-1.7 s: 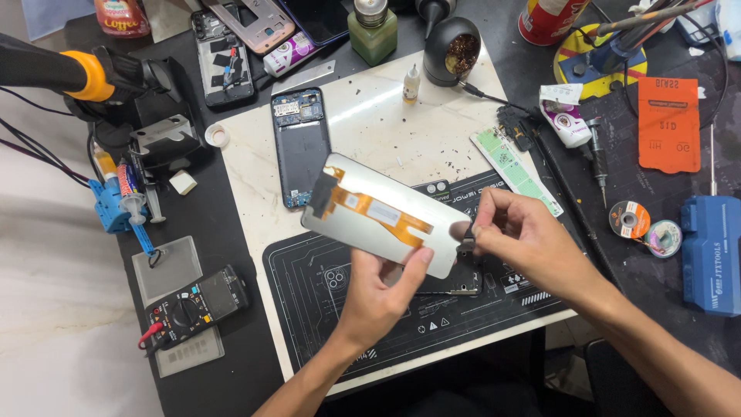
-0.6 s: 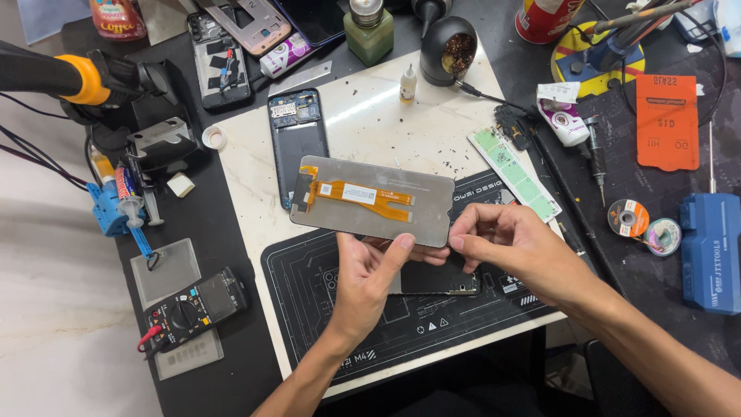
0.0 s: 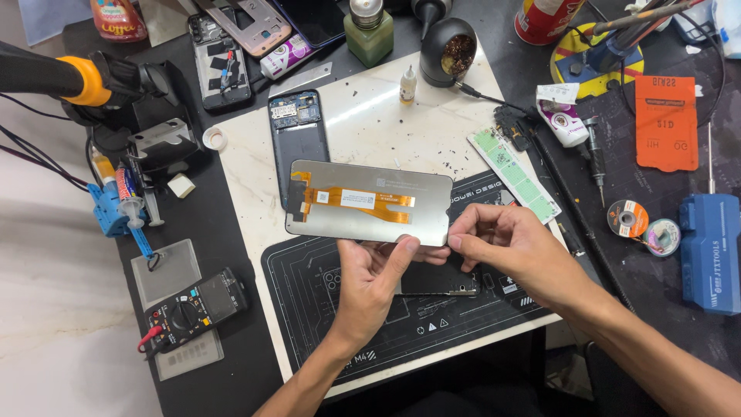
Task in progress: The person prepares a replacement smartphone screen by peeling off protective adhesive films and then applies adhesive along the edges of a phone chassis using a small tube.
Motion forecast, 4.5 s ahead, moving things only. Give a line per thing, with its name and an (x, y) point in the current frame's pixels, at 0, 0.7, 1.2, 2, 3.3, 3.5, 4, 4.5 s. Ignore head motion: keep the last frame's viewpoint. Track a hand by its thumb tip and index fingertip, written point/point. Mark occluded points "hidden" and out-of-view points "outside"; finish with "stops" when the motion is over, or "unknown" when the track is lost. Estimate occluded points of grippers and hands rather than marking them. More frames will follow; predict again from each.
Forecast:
phone screen with orange flex cable: (369, 203) (374, 220) (376, 242) (350, 203) (417, 305) (418, 305) (421, 301) (427, 293)
left hand: (411, 242)/(385, 211) (429, 251)/(435, 241) (434, 265)/(438, 253) (392, 231)/(370, 218) (430, 277)/(442, 269) (431, 280)/(440, 274) (436, 284)/(439, 281) (442, 270)/(446, 264)
right hand: (452, 240)/(449, 251) (453, 249)/(463, 249) (455, 250)/(471, 247) (481, 210)/(504, 233) (498, 255)/(491, 266) (492, 270)/(488, 269) (496, 272)/(495, 275) (479, 259)/(496, 248)

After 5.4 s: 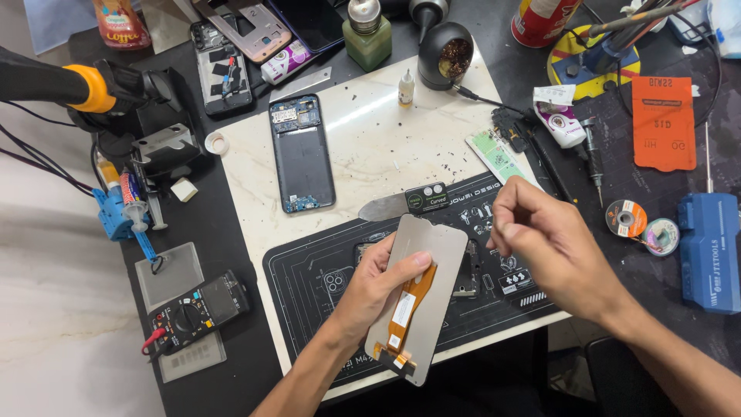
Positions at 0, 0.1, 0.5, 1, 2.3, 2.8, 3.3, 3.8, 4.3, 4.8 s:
left hand: (423, 256)/(438, 250) (423, 258)/(439, 251) (421, 252)/(436, 246) (419, 251)/(434, 245) (417, 247)/(435, 245) (418, 250)/(432, 244) (415, 252)/(430, 246) (415, 250)/(431, 244) (424, 252)/(433, 252) (439, 265)/(447, 256)
right hand: (506, 225)/(507, 236) (520, 223)/(518, 240) (477, 232)/(485, 222) (476, 244)/(468, 241) (471, 244)/(466, 243) (464, 253)/(462, 261) (463, 247)/(457, 254) (471, 228)/(458, 251) (458, 239)/(467, 252) (450, 246)/(459, 240)

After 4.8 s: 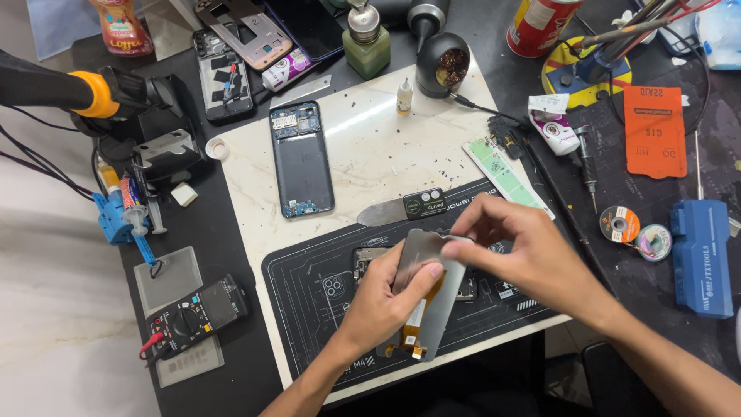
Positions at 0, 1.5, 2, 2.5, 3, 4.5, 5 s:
phone screen with orange flex cable: (425, 294) (425, 296) (424, 297) (413, 278) (484, 220) (672, 139) (672, 139)
black and silver phone chassis: (368, 264) (368, 264) (368, 264) (368, 264) (368, 264) (427, 272) (431, 270)
left hand: (437, 268)/(445, 260) (441, 270)/(445, 260) (439, 268)/(443, 258) (401, 235)/(415, 219) (439, 301)/(428, 229) (425, 304)/(434, 237) (442, 296)/(439, 240)
right hand: (448, 250)/(457, 244) (464, 251)/(456, 239) (457, 239)/(450, 241) (473, 227)/(474, 229) (480, 273)/(499, 194) (532, 197)/(541, 187) (514, 102)/(523, 81)

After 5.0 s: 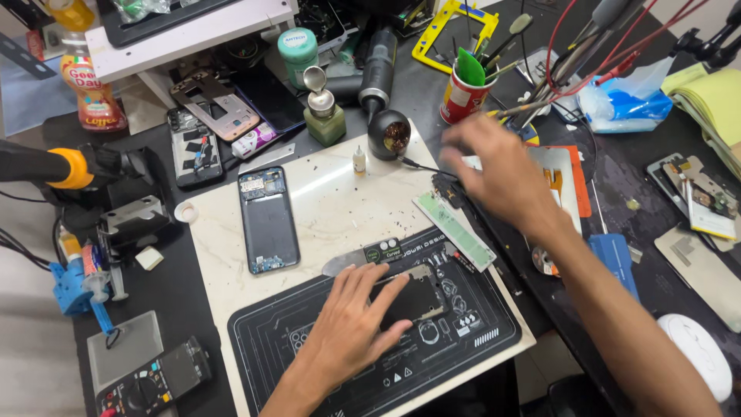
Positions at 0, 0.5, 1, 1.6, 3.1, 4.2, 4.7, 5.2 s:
small metal-handled brush: hidden hidden (447, 133) (493, 299) (495, 311) (465, 331) (481, 318) (469, 312)
white computer mouse: (698, 353) (698, 353) (698, 353) (698, 353) (691, 354) (709, 368) (674, 343) (694, 338)
left hand: (408, 326)/(401, 274) (393, 309)/(388, 275) (393, 298)/(386, 267) (478, 321)/(479, 306) (484, 331)/(493, 326) (452, 359)/(454, 341) (461, 343)/(467, 329) (455, 334)/(462, 326)
right hand: (446, 158)/(451, 144) (440, 59)/(442, 44) (474, 144)/(467, 110) (586, 299)/(593, 268) (646, 356)/(656, 335) (556, 327)/(591, 298) (644, 334)/(674, 314) (651, 338)/(683, 324)

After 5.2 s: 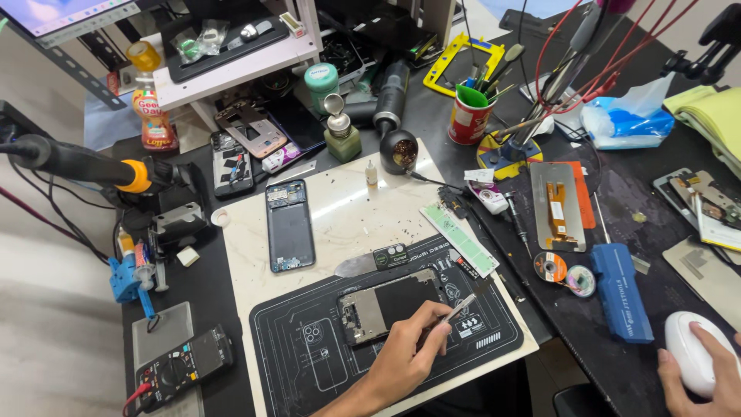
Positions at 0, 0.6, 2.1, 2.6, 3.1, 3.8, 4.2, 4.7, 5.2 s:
white computer mouse: (699, 353) (700, 360) (686, 358) (681, 360) (680, 356) (687, 359) (683, 363) stops
right hand: (662, 358)/(691, 343) (672, 380)/(658, 356) (663, 372)/(676, 349) (657, 371)/(685, 346) (653, 366)/(689, 340) (647, 368)/(662, 354) (653, 370)/(681, 348) (656, 374)/(679, 351) (660, 373)/(686, 353)

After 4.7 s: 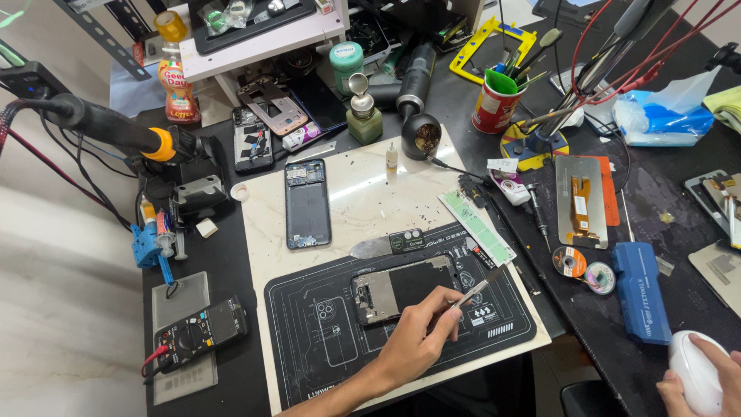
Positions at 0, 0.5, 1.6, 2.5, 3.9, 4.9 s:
white computer mouse: (699, 371) (701, 369) (719, 368) (709, 373) (716, 368) (709, 373)
right hand: (671, 379)/(699, 357) (676, 377)/(706, 360) (687, 380)/(684, 357) (701, 393)/(671, 376) (687, 376)/(719, 358) (676, 375)/(701, 354)

